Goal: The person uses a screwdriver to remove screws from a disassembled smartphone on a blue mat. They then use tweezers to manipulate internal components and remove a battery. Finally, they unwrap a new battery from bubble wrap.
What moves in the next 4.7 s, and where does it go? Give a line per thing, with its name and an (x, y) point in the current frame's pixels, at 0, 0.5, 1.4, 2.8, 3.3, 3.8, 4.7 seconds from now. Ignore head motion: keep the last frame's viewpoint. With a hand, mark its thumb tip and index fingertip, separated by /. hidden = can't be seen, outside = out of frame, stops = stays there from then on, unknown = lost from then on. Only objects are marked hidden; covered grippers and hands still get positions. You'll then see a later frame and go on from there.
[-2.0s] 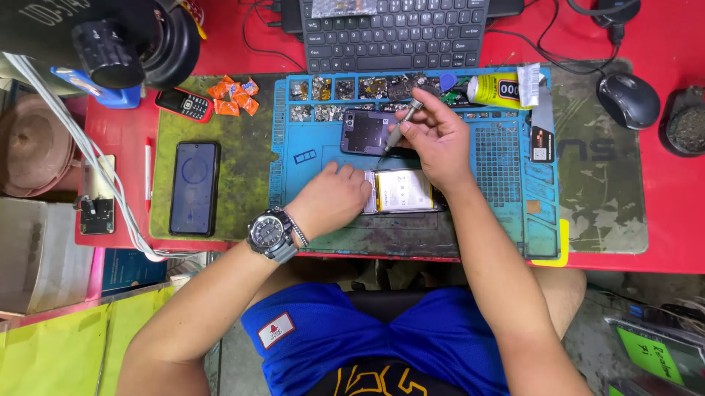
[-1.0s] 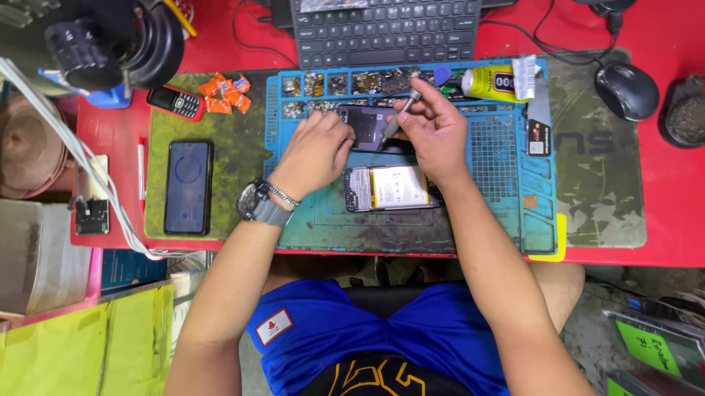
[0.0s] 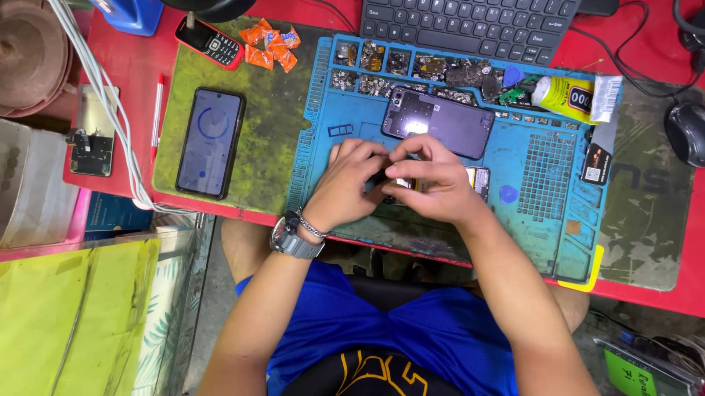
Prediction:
gray precision screwdriver: (400, 176) (407, 164) (405, 162) (415, 148) (432, 141) (439, 135) (455, 125)
left hand: (387, 186)/(391, 173) (392, 184)/(393, 169) (391, 185)/(392, 169) (395, 181)/(396, 169) (392, 165)/(392, 168) (390, 161)/(388, 158) (401, 135)/(399, 131)
right hand: (384, 187)/(389, 170) (416, 156)/(404, 148) (407, 163)/(408, 151) (418, 151)/(422, 124) (437, 134)/(449, 104) (443, 130)/(457, 99) (460, 116)/(482, 85)

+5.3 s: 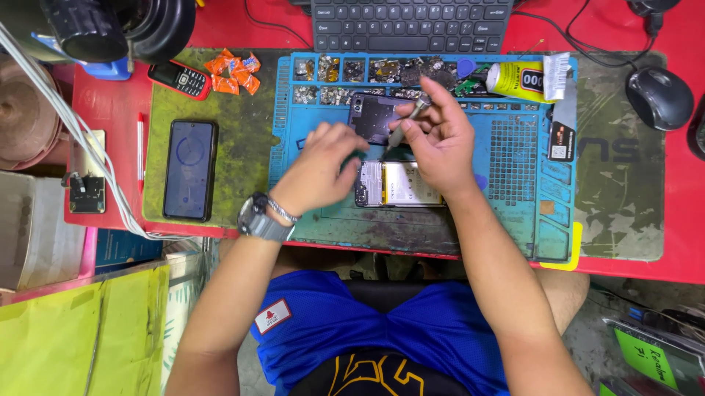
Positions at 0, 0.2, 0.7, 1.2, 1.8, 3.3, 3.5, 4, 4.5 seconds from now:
gray precision screwdriver: (403, 126) (377, 159) (364, 165) (357, 192) (357, 186) (376, 149) (386, 138) (415, 113) (416, 113)
left hand: (356, 162)/(366, 154) (359, 214)/(364, 178) (361, 211)/(354, 186) (358, 210)/(355, 187) (360, 211)/(357, 187) (352, 193)/(354, 190) (356, 187)/(351, 187) (356, 191)/(352, 178) (367, 133)/(364, 137)
right hand: (405, 123)/(423, 82) (376, 153)/(379, 120) (361, 167)/(364, 140) (344, 201)/(342, 187) (346, 198)/(346, 178) (377, 152)/(381, 110) (388, 142)/(397, 97) (421, 111)/(445, 70) (421, 110)/(445, 70)

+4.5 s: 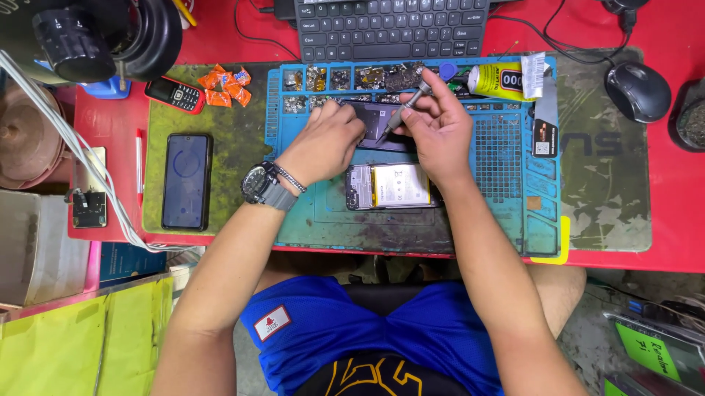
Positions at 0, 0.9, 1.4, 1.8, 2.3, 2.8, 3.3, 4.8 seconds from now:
gray precision screwdriver: (400, 116) (345, 181) (332, 202) (337, 197) (338, 194) (346, 185) (374, 143) (365, 177)
left hand: (355, 136)/(352, 141) (329, 202)/(341, 198) (343, 217)/(339, 205) (347, 215)/(342, 203) (349, 213)/(346, 199) (346, 210)/(344, 200) (344, 202)/(344, 199) (354, 201)/(362, 199)
right hand: (405, 112)/(425, 73) (344, 182)/(339, 147) (330, 213)/(326, 207) (340, 187)/(322, 187) (338, 201)/(330, 186) (351, 181)/(344, 163) (376, 137)/(380, 107) (360, 172)/(356, 148)

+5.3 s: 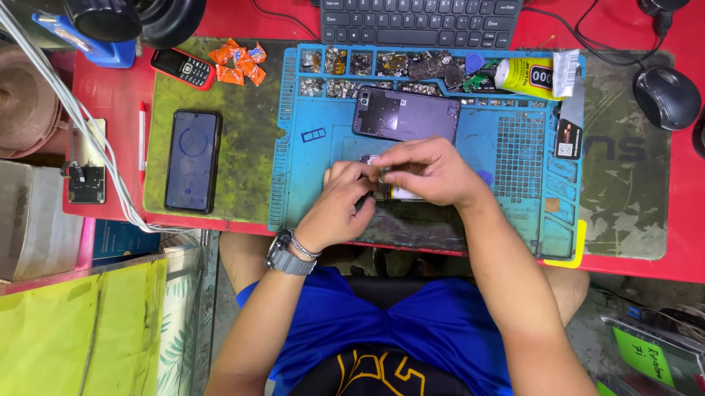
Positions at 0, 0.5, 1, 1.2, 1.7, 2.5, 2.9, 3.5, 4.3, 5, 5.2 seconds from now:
gray precision screwdriver: (382, 180) (383, 185) (385, 186) (384, 185) (383, 183) (395, 167) (432, 117) (380, 171) (371, 192) (374, 184) (375, 186)
left hand: (372, 200)/(378, 194) (383, 209)/(377, 199) (383, 211)/(379, 198) (383, 210)/(372, 202) (384, 210)/(376, 200) (386, 206)/(384, 203) (381, 136)/(386, 131) (362, 196)/(373, 192) (372, 208)/(370, 196) stops
right hand: (384, 180)/(374, 163) (376, 198)/(374, 184) (376, 201)/(374, 180) (381, 188)/(371, 176) (379, 188)/(372, 170) (397, 165)/(395, 136) (444, 105)/(459, 73) (376, 168)/(376, 140) (372, 194)/(360, 187) (374, 182)/(365, 174) (371, 186)/(368, 174)

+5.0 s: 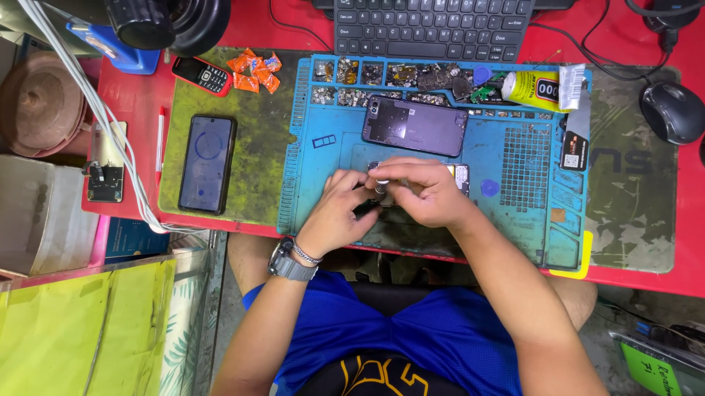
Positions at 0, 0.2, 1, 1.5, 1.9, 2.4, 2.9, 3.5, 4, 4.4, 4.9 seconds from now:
gray precision screwdriver: (381, 189) (382, 191) (385, 185) (417, 143) (421, 139) (392, 179) (387, 182) (386, 196) (384, 194) (387, 186) (406, 156)
right hand: (380, 187)/(372, 179) (378, 192)/(376, 180) (387, 184)/(383, 164) (423, 137)/(432, 106) (429, 129)/(441, 100) (394, 171)/(392, 149) (387, 182)/(385, 162) (380, 207)/(378, 191) (378, 201)/(375, 187) (387, 189)/(383, 167) (407, 157)/(410, 126)

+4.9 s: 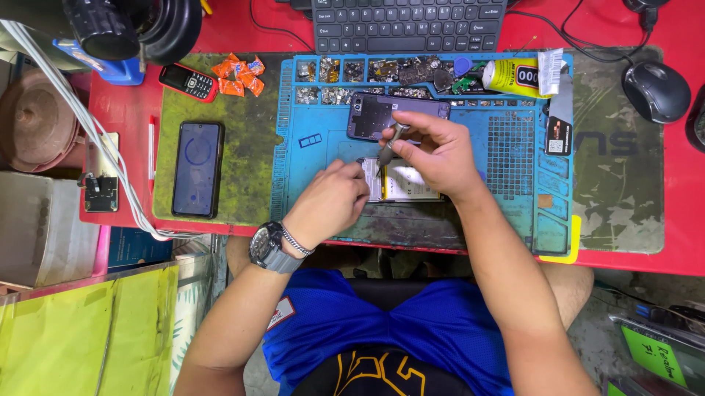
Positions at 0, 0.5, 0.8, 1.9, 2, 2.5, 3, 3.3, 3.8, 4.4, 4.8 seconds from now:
gray precision screwdriver: (389, 148) (396, 136) (402, 135) (403, 136) (404, 135) (403, 135) (415, 130) (476, 147) (470, 162) (469, 166) (464, 164)
left hand: (363, 201)/(363, 201) (365, 197)/(359, 196) (370, 205)/(371, 170) (367, 164)/(386, 177) (369, 164)/(387, 176) (369, 163)/(385, 172) (369, 210)/(356, 157) (364, 210)/(355, 159) (364, 211)/(355, 161) (237, 53)/(229, 44) outside
right hand: (390, 149)/(390, 118) (398, 132)/(405, 100) (405, 124)/(410, 94) (405, 122)/(410, 95) (405, 122)/(410, 96) (404, 121)/(409, 95) (418, 116)/(424, 89) (473, 139)/(478, 109) (462, 164)/(477, 136) (459, 165)/(472, 140) (457, 164)/(470, 139)

